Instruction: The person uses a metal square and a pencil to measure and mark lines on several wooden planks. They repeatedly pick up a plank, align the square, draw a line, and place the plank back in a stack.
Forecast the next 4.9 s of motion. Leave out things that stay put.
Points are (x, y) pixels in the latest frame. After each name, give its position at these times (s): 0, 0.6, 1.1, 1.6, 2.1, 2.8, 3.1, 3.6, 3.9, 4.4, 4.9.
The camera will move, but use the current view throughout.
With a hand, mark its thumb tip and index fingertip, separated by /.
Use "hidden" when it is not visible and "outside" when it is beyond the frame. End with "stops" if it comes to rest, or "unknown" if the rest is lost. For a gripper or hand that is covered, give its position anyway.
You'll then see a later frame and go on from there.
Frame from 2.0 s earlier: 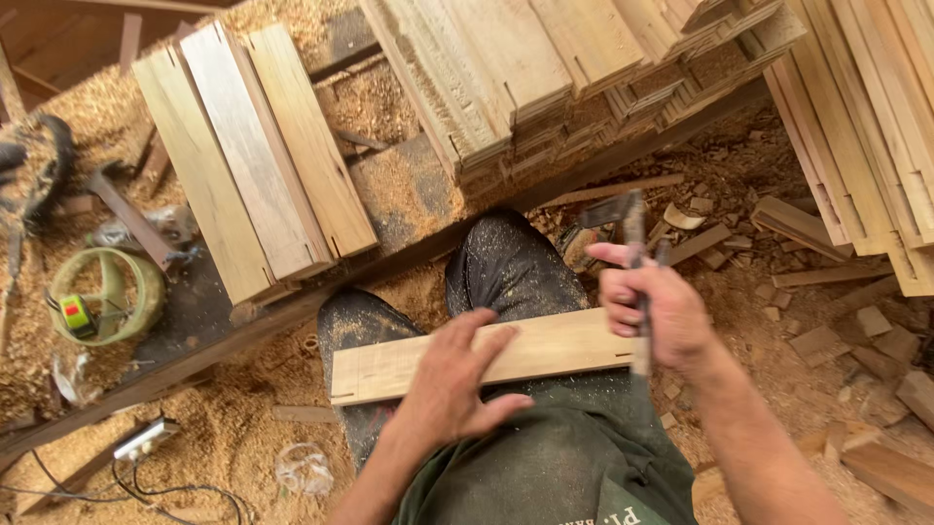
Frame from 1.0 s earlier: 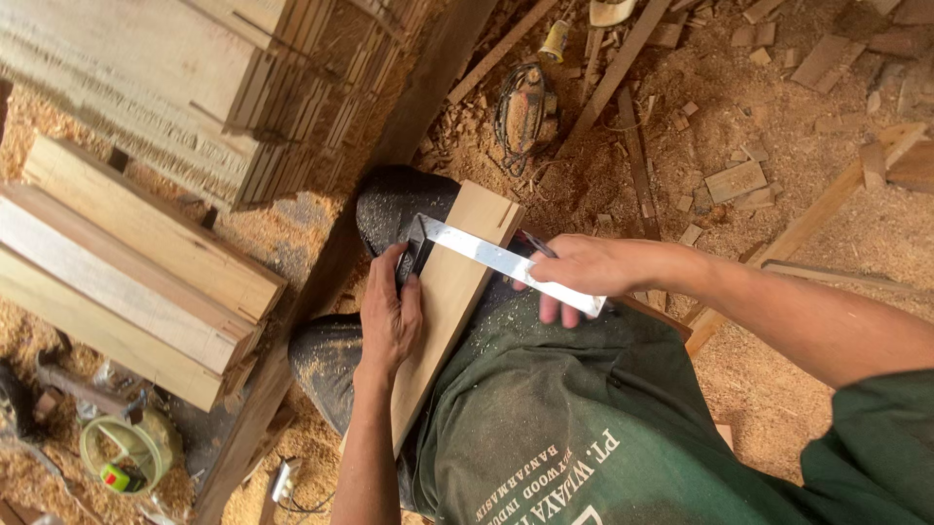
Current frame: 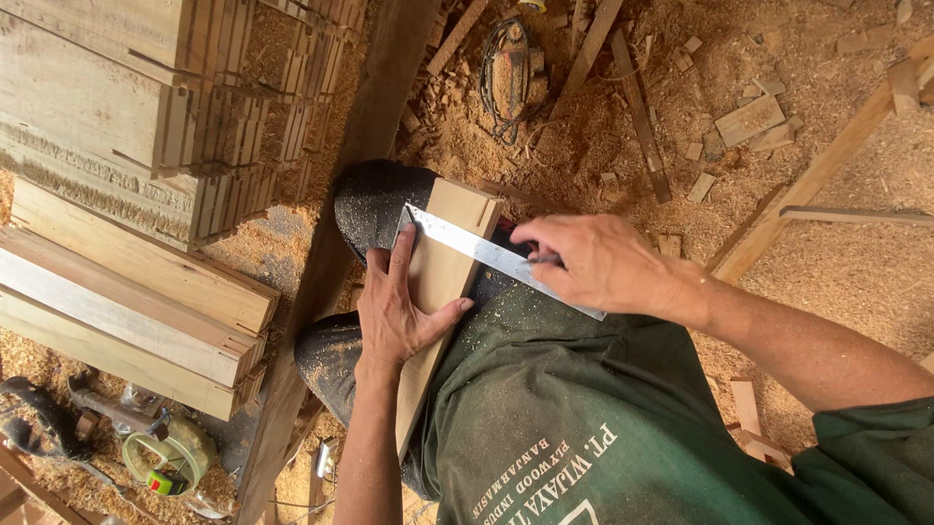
metal try square: (485, 252) (488, 254) (484, 255) (481, 255) (482, 253) (489, 250) (520, 267) (484, 249) (481, 245) (482, 240) (483, 231)
dark marking pencil: (543, 258) (581, 223) (592, 233) (570, 241) (560, 246) (537, 228) (492, 207) (543, 199) (580, 182) (534, 173) (579, 146)
smooth pale slotted plank: (430, 314) (431, 311) (429, 310) (430, 311) (432, 309) (439, 309) (438, 341) (433, 333) (437, 331) (439, 331) (442, 323)
left hand: (473, 308)/(406, 225) (474, 307)/(409, 225) (468, 304)/(410, 225) (468, 304)/(412, 228) (473, 304)/(415, 224) (480, 305)/(428, 225) (491, 310)/(441, 234) (478, 313)/(437, 237) (483, 312)/(440, 233) (488, 306)/(441, 232) (492, 298)/(445, 223)
right hand: (539, 264)/(524, 238) (576, 191)/(535, 180) (549, 233)/(520, 227) (534, 244)/(523, 237) (526, 246)/(516, 229) (512, 232)/(503, 222) (464, 217)/(461, 207) (517, 206)/(522, 208) (557, 183)/(557, 194) (512, 179)/(508, 170) (552, 150)/(551, 156)

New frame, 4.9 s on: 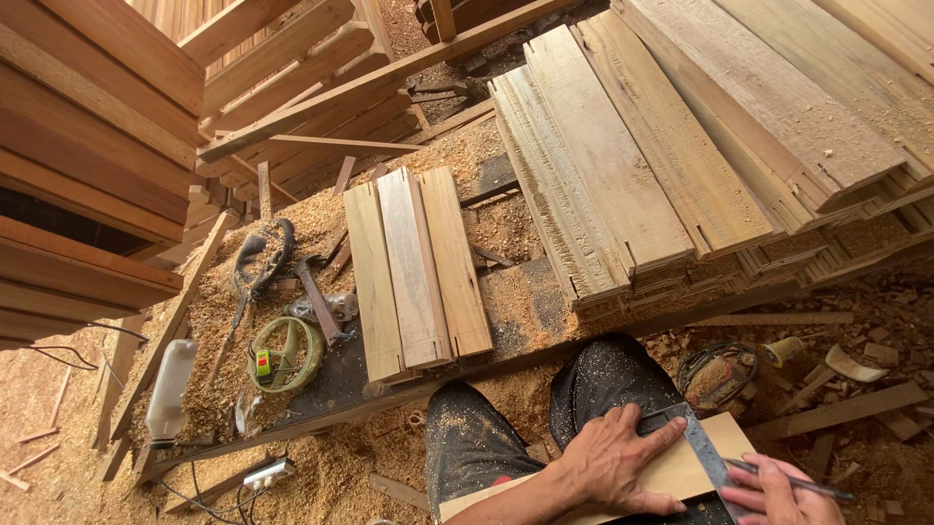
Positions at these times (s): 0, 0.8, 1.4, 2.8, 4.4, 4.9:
metal try square: (712, 464) (719, 465) (733, 438) (822, 437) hidden hidden
dark marking pencil: (790, 480) (834, 507) (824, 508) outside hidden hidden
smooth pale slotted plank: (601, 481) (603, 481) (598, 468) (549, 427) (452, 270) (464, 259)
left hand: (676, 515)/(674, 424) (680, 517)/(681, 422) (670, 507)/(657, 398) (547, 456)/(553, 384) (468, 252)/(434, 238) (478, 247)/(463, 222)
right hand: (766, 459)/(750, 458) (801, 466)/(788, 464) (774, 472)/(767, 472) (840, 504)/(835, 503) unknown

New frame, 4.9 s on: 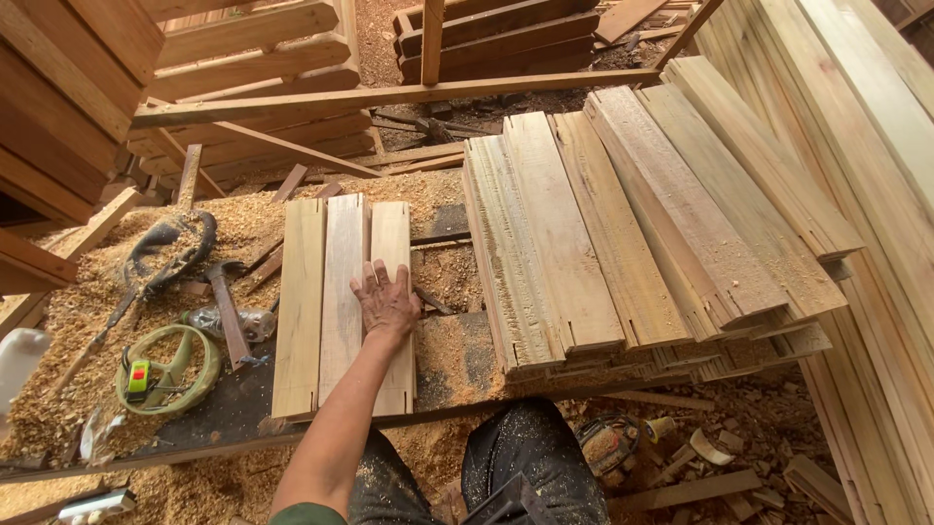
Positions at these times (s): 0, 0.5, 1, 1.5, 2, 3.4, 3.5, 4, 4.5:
metal try square: hidden hidden outside outside outside (426, 500) (419, 495) (408, 465) (337, 489)
dark marking pencil: hidden hidden outside outside outside (492, 493) (483, 485) (413, 482) (341, 501)
rough pale slotted plank: (509, 248) (509, 248) (517, 233) (493, 245) (500, 268) (450, 519) (450, 519) (450, 519) (477, 508)
left hand: (408, 294)/(399, 265) (505, 343)/(487, 282) (524, 357)/(509, 277) (508, 302)/(488, 304) (521, 305)/(483, 287) outside outside (418, 512)/(421, 517) outside/(372, 517)

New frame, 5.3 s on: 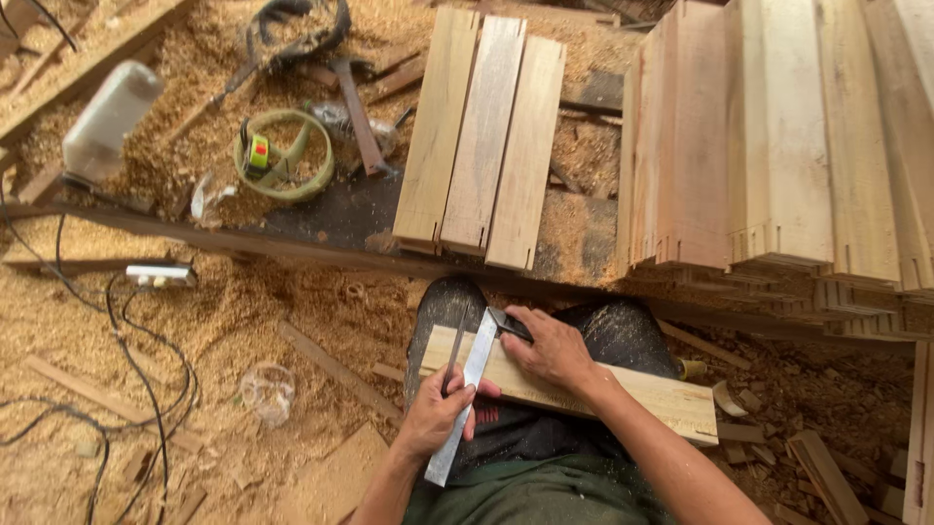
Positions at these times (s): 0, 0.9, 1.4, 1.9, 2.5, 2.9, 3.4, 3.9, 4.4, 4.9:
metal try square: (470, 379) (460, 397) (460, 393) (461, 393) (461, 395) (463, 396) (460, 398) (461, 388) (620, 297) (559, 361)
dark marking pencil: (452, 357) (413, 376) (414, 396) (435, 382) hidden hidden hidden (441, 351) (587, 344) (559, 391)
rough pale slotted plank: (569, 386) (548, 384) (544, 378) (546, 377) (548, 378) (550, 378) (553, 379) (567, 377) (555, 375) (555, 375)
left hand: (473, 384)/(466, 385) (395, 411)/(396, 420) (406, 422)/(401, 404) (415, 410)/(411, 405) (430, 366)/(423, 364) (433, 378)/(427, 373) (431, 356)/(427, 348) (424, 356)/(423, 356) (549, 347)/(554, 342) (573, 352)/(571, 346)
right hand: (506, 335)/(514, 304) (491, 340)/(484, 315) (494, 334)/(486, 311) (496, 335)/(488, 311) (495, 335)/(488, 311) (496, 336)/(488, 312) (495, 338)/(486, 315) (498, 335)/(492, 312) (577, 317)/(543, 306) (562, 361)/(554, 341)

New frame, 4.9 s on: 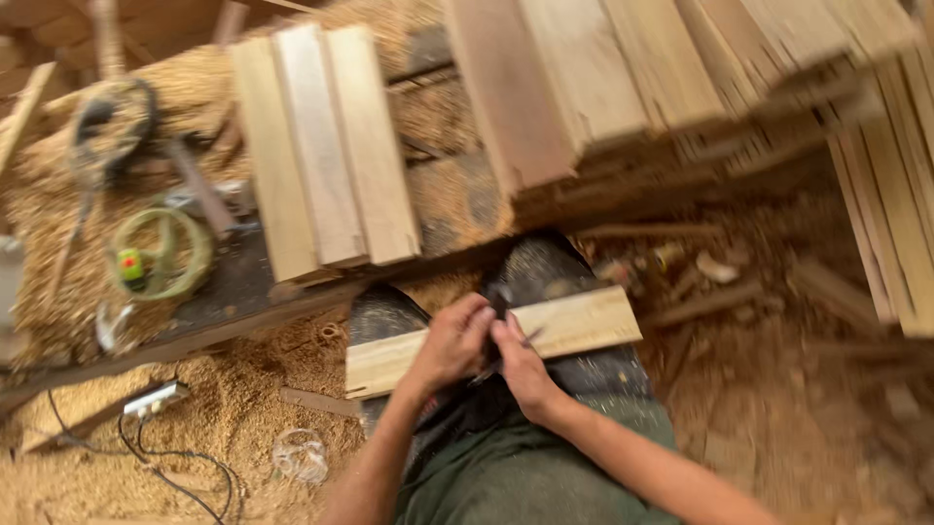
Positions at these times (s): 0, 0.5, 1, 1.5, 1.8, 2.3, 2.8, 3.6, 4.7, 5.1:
metal try square: (493, 328) (532, 261) (568, 368) (583, 332) stops
dark marking pencil: (508, 354) (554, 387) (634, 335) (628, 284) (696, 287) (714, 315) (702, 314) (649, 314) (637, 289) (660, 315)
rough pale slotted plank: (493, 343) (493, 343) (491, 344) (499, 312) (504, 315) (515, 313) (519, 313) (522, 312) stops
left hand: (490, 317)/(491, 310) (473, 264)/(485, 270) (560, 333)/(545, 277) (561, 337)/(562, 259) stops
right hand: (499, 325)/(491, 307) (544, 377)/(515, 339) (622, 337)/(613, 348) (617, 286)/(606, 289) (698, 305)/(687, 280) (706, 302)/(675, 294) (696, 303)/(672, 303) (643, 309)/(626, 310) (631, 282)/(615, 280) (650, 325)/(665, 357)

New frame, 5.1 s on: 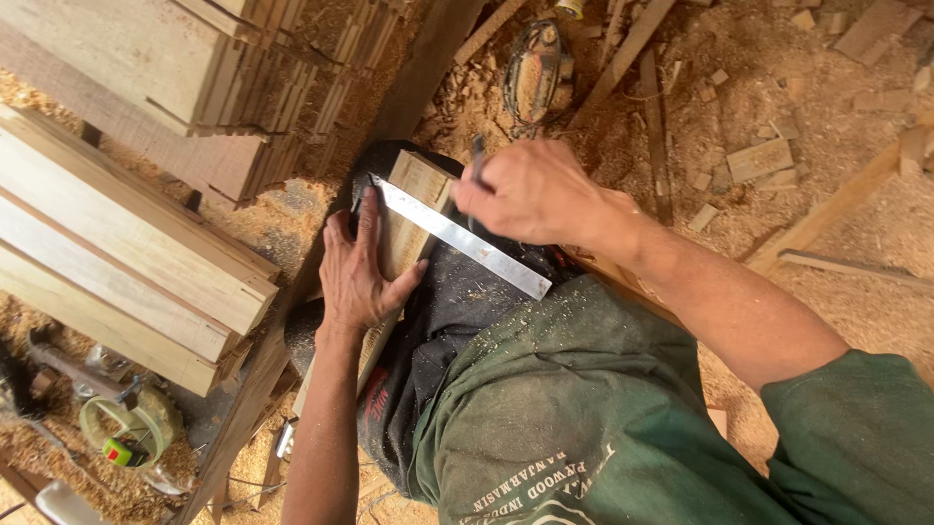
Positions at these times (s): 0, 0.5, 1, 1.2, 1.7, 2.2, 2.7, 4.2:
metal try square: (447, 230) (438, 230) (487, 126) (567, 83) (663, 71) (588, 97) (328, 137) (272, 322)
dark marking pencil: (476, 172) (472, 238) (578, 196) (656, 164) (733, 172) (666, 197) (440, 231) hidden
rough pale slotted plank: (374, 281) (378, 276) (368, 311) (355, 322) (157, 215) (113, 54) outside outside
left hand: (427, 267)/(366, 190) (430, 266)/(360, 190) (419, 318)/(352, 261) (413, 320)/(348, 263) (306, 198)/(181, 95) (283, 81)/outside (247, 242)/(242, 185) (293, 323)/(296, 319)
right hand: (477, 191)/(514, 211) (477, 247)/(490, 258) (555, 204)/(562, 224) (618, 171)/(619, 191) (690, 175)/(680, 196) (628, 197)/(622, 218) (411, 243)/(431, 254) unknown

